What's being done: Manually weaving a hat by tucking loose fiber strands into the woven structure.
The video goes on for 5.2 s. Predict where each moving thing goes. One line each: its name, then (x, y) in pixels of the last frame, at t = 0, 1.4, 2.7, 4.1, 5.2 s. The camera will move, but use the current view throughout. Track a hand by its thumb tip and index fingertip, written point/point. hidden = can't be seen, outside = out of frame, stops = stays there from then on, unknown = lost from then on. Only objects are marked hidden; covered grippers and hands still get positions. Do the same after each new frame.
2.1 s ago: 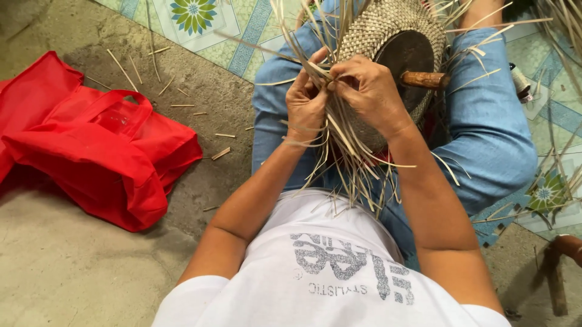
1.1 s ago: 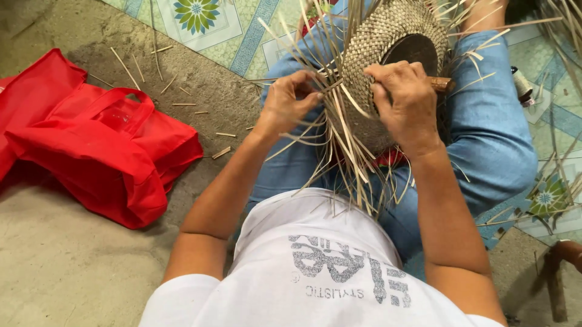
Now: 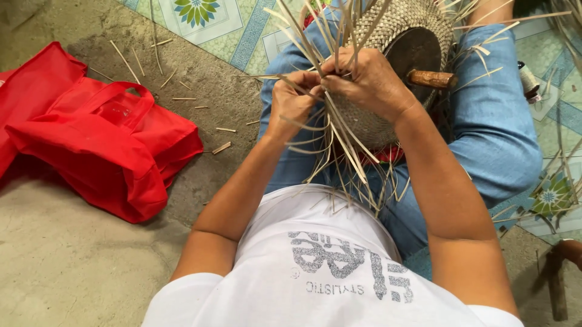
left hand: (324, 90)/(326, 84) (327, 84)/(332, 88) (332, 80)/(334, 78) (337, 91)/(336, 75) (343, 77)/(332, 63)
right hand: (322, 84)/(324, 78) (339, 85)/(334, 82) (345, 87)/(341, 81) (343, 72)/(343, 64) (337, 76)/(337, 74)

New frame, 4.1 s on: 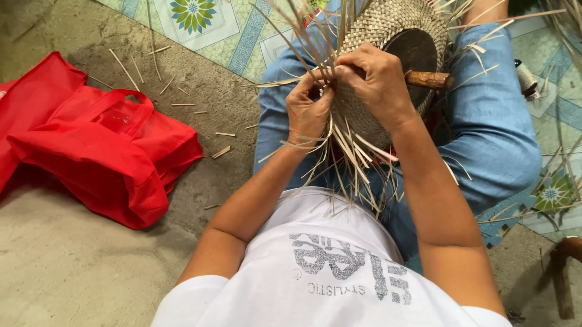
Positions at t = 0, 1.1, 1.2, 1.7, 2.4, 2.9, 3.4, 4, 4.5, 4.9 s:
left hand: (333, 89)/(332, 74) (339, 75)/(328, 61) (338, 74)/(326, 66) (318, 82)/(319, 89) (312, 90)/(315, 84) (319, 85)/(319, 79) (321, 82)/(325, 80) (321, 83)/(321, 74) (328, 81)/(329, 75) (327, 78)/(330, 70)
right hand: (338, 71)/(338, 63) (333, 75)/(332, 73) (311, 97)/(311, 97) (361, 82)/(350, 70) (317, 83)/(317, 75) (315, 72)/(320, 72) (332, 89)/(324, 84) (328, 81)/(333, 77) (318, 63)/(319, 56) (330, 69)/(329, 59)

